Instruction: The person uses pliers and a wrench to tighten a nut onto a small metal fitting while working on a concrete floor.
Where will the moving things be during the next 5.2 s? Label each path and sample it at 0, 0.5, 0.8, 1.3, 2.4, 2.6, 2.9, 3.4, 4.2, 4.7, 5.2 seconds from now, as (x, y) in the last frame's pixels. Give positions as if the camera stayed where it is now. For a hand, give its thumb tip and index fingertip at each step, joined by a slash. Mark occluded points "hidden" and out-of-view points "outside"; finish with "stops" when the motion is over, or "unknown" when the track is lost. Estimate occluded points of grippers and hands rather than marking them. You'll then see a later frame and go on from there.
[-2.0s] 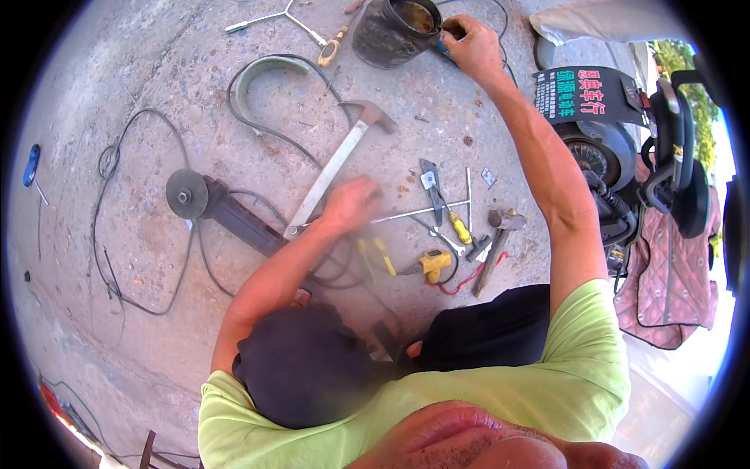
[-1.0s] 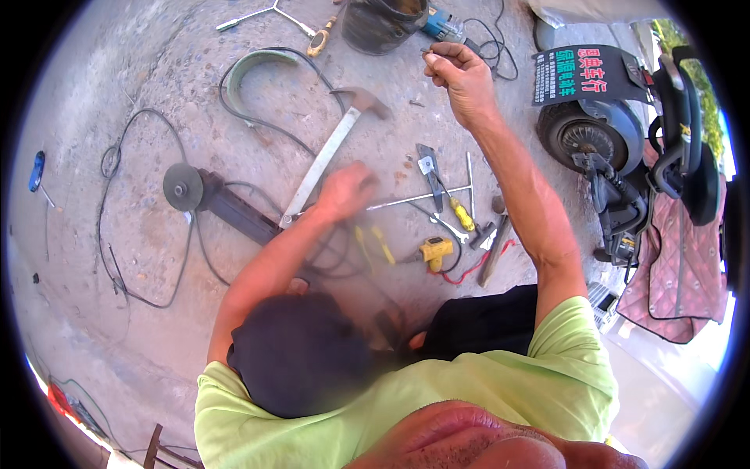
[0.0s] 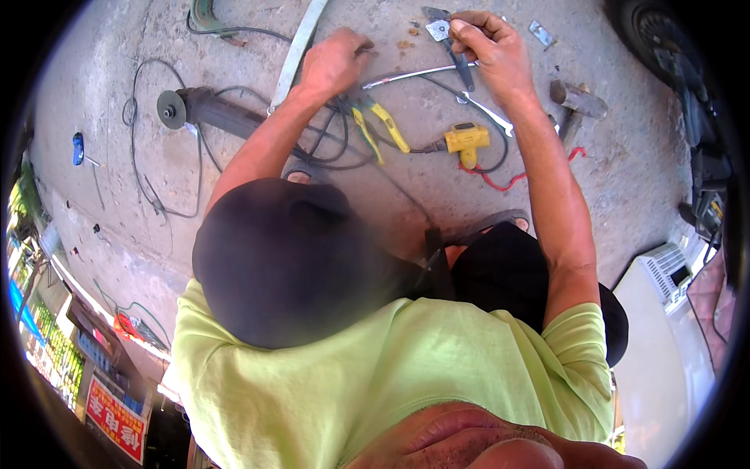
small threaded metal fitting: (446, 20) (419, 26) (405, 27) (391, 29) (386, 32) (386, 32) (385, 33) (388, 32) (385, 32) stops
left hand: (366, 51)/(367, 43) (373, 41)/(371, 37) (379, 25)/(377, 21) (373, 29)/(379, 25) (372, 37)/(376, 27) (373, 38)/(376, 26) (372, 39)/(375, 28) (375, 37)/(382, 32) (371, 37)/(378, 27) stops
right hand: (457, 26)/(451, 23) (428, 34)/(431, 26) (409, 36)/(416, 23) (395, 41)/(402, 27) (390, 41)/(395, 28) (391, 40)/(395, 31) (390, 42)/(391, 35) (395, 41)/(398, 27) (393, 35)/(391, 33) (396, 31)/(388, 45) (390, 36)/(385, 42)

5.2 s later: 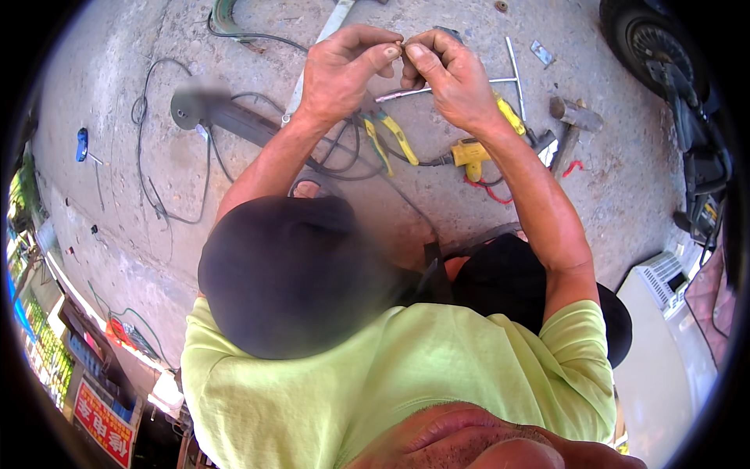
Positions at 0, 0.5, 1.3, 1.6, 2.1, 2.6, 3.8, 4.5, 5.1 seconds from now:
yellow-handled pliers: (376, 122) (376, 122) (376, 122) (376, 122) (376, 122) (376, 122) (376, 122) (403, 124) (389, 87)
small threaded metal fitting: (402, 45) (401, 47) (406, 55) (406, 59) (405, 53) (403, 57) (357, 29) (357, 44) (359, 44)
small metal nut: (398, 45) (398, 45) (404, 56) (403, 60) (403, 54) (401, 58) (353, 30) (354, 44) (357, 46)
left hand: (392, 50)/(394, 40) (392, 51)/(394, 40) (393, 61)/(401, 49) (394, 66)/(404, 50) (394, 60)/(398, 51) (389, 67)/(394, 51) (346, 38)/(348, 28) (348, 54)/(349, 42) (354, 52)/(351, 40)
right hand: (410, 50)/(403, 56) (410, 53)/(406, 51) (417, 50)/(410, 73) (418, 48)/(418, 80) (419, 47)/(413, 68) (410, 51)/(399, 73) (487, 109)/(495, 100) (414, 145)/(408, 139) (408, 137)/(384, 99)

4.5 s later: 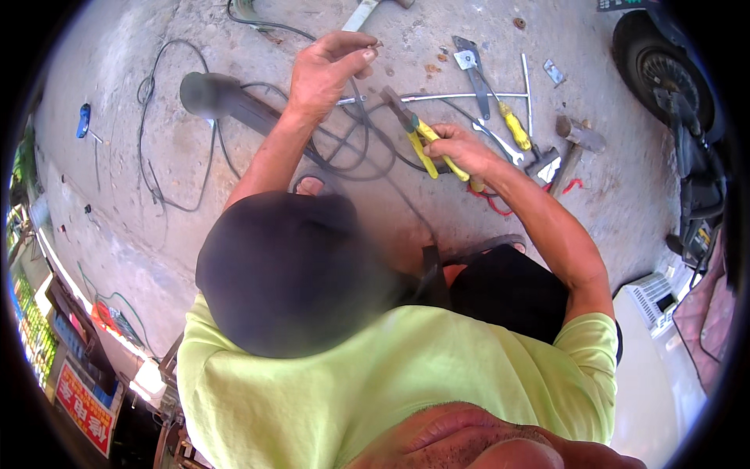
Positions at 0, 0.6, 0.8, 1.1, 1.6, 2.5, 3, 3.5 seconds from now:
yellow-handled pliers: (415, 129) (408, 92) (408, 90) (407, 89) (405, 90) (404, 87) (408, 89) (420, 93)
right hand: (422, 150)/(416, 144) (421, 142)/(398, 103) (419, 137)/(397, 101) (410, 127)/(397, 105) (409, 132)/(398, 110) (418, 134)/(404, 106) (411, 125)/(409, 102) (411, 124)/(410, 116)

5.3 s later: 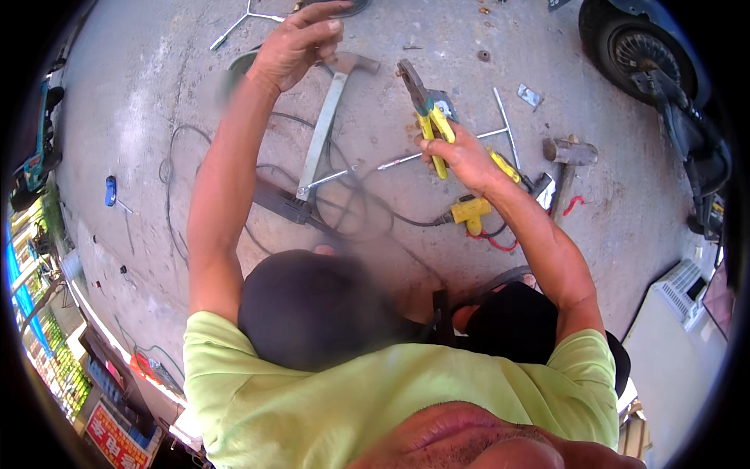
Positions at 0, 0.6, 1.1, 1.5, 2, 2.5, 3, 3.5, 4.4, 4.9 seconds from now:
yellow-handled pliers: (429, 115) (411, 114) (405, 117) (401, 118) (406, 121) (396, 129) (393, 132) (398, 133) (382, 142) (376, 157)
silver ring wrench: (329, 178) (329, 178) (329, 178) (329, 178) (329, 178) (329, 178) (329, 178) (329, 178) (288, 192) (300, 168)
small threaded metal fitting: (400, 72) (385, 69) (379, 71) (375, 72) (379, 72) (361, 85) (357, 90) (362, 91) (353, 102) (347, 113)
small metal nut: (398, 73) (383, 70) (381, 72) (379, 73) (377, 74) (359, 86) (355, 92) (360, 92) (352, 103) (347, 115)
left hand: (332, 22)/(346, 9) (377, 86)/(383, 72) (371, 97)/(373, 73) (372, 102)/(372, 73) (369, 109)/(359, 86) (359, 97)/(351, 91) (356, 103)/(347, 93) (324, 161)/(323, 149) (287, 182)/(284, 183) (298, 159)/(316, 163)
right hand: (423, 144)/(420, 141) (409, 145)/(411, 135) (397, 147)/(400, 152) (395, 149)/(396, 147) (399, 153)/(397, 141) (395, 164)/(391, 139) (392, 167)/(390, 139) (397, 170)/(385, 151) (395, 179)/(364, 169) (385, 197)/(357, 184)

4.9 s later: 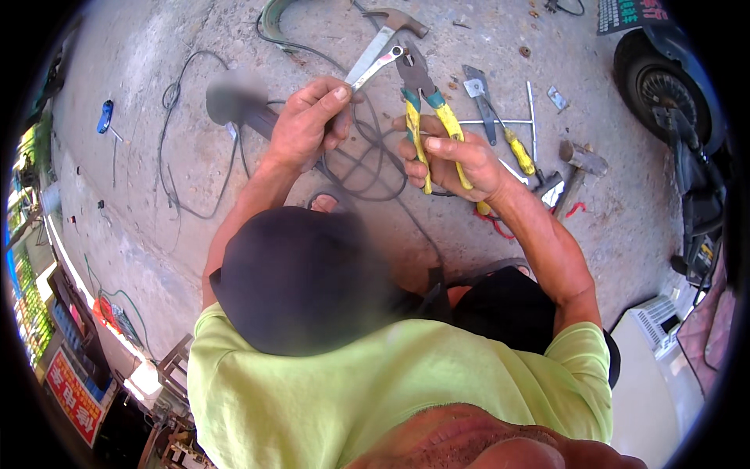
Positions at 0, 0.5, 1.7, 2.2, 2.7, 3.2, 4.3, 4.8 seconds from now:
yellow-handled pliers: (424, 102) (420, 100) (412, 120) (421, 107) (429, 82) (433, 84) (411, 113) (417, 81)
silver ring wrench: (361, 81) (375, 91) (349, 53) (371, 45) (406, 69) (393, 81) (331, 54) (355, 52)
small threaded metal fitting: (408, 54) (402, 51) (378, 77) (393, 64) (411, 35) (407, 33) (369, 73) (382, 51)
small metal nut: (407, 55) (400, 52) (375, 79) (390, 66) (407, 36) (404, 34) (365, 75) hidden
left hand: (340, 87)/(355, 97) (365, 98)/(379, 112) (354, 39)/(360, 12) (356, 5)/(356, 11) (419, 122)/(426, 98) (392, 113)/(394, 95) (325, 64)/(311, 42) (354, 39)/(342, 40)
right hand: (429, 140)/(393, 127) (421, 142)/(390, 126) (406, 151)/(398, 134) (414, 137)/(412, 120) (417, 113)/(408, 104) (420, 121)/(409, 98) (409, 146)/(401, 118) (410, 111)/(415, 89)

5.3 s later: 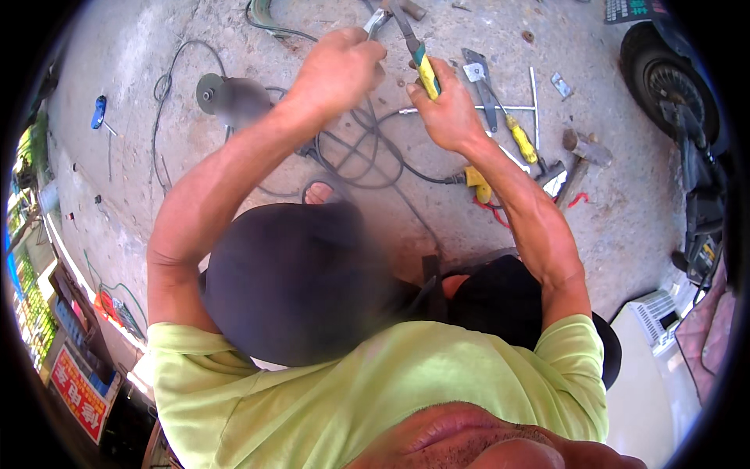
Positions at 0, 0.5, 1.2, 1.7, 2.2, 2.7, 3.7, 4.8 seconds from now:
yellow-handled pliers: (421, 57) (414, 46) (424, 43) (419, 48) (406, 68) (408, 131) (411, 91) (414, 122)
silver ring wrench: (370, 33) (366, 14) (366, 11) (362, 15) (353, 29) (312, 90) (341, 49) (326, 60)
small threaded metal fitting: (391, 13) (392, 1) outside outside outside (364, 79) (379, 18) (373, 59)
small metal nut: hidden hidden outside outside outside (356, 82) (372, 18) (365, 60)
left hand: (379, 47)/(373, 60) (374, 31)/(379, 28) (372, 24)/(379, 24) (368, 33)/(374, 42) (355, 49)/(352, 63) (298, 91)/(286, 83) (326, 62)/(338, 94) (306, 79)/(290, 74)
right hand: (410, 87)/(419, 67) (401, 84)/(398, 62) (408, 90)/(393, 46) (406, 95)/(390, 64) (397, 119)/(372, 99) (407, 182)/(386, 156) (399, 152)/(375, 116) (422, 181)/(387, 162)

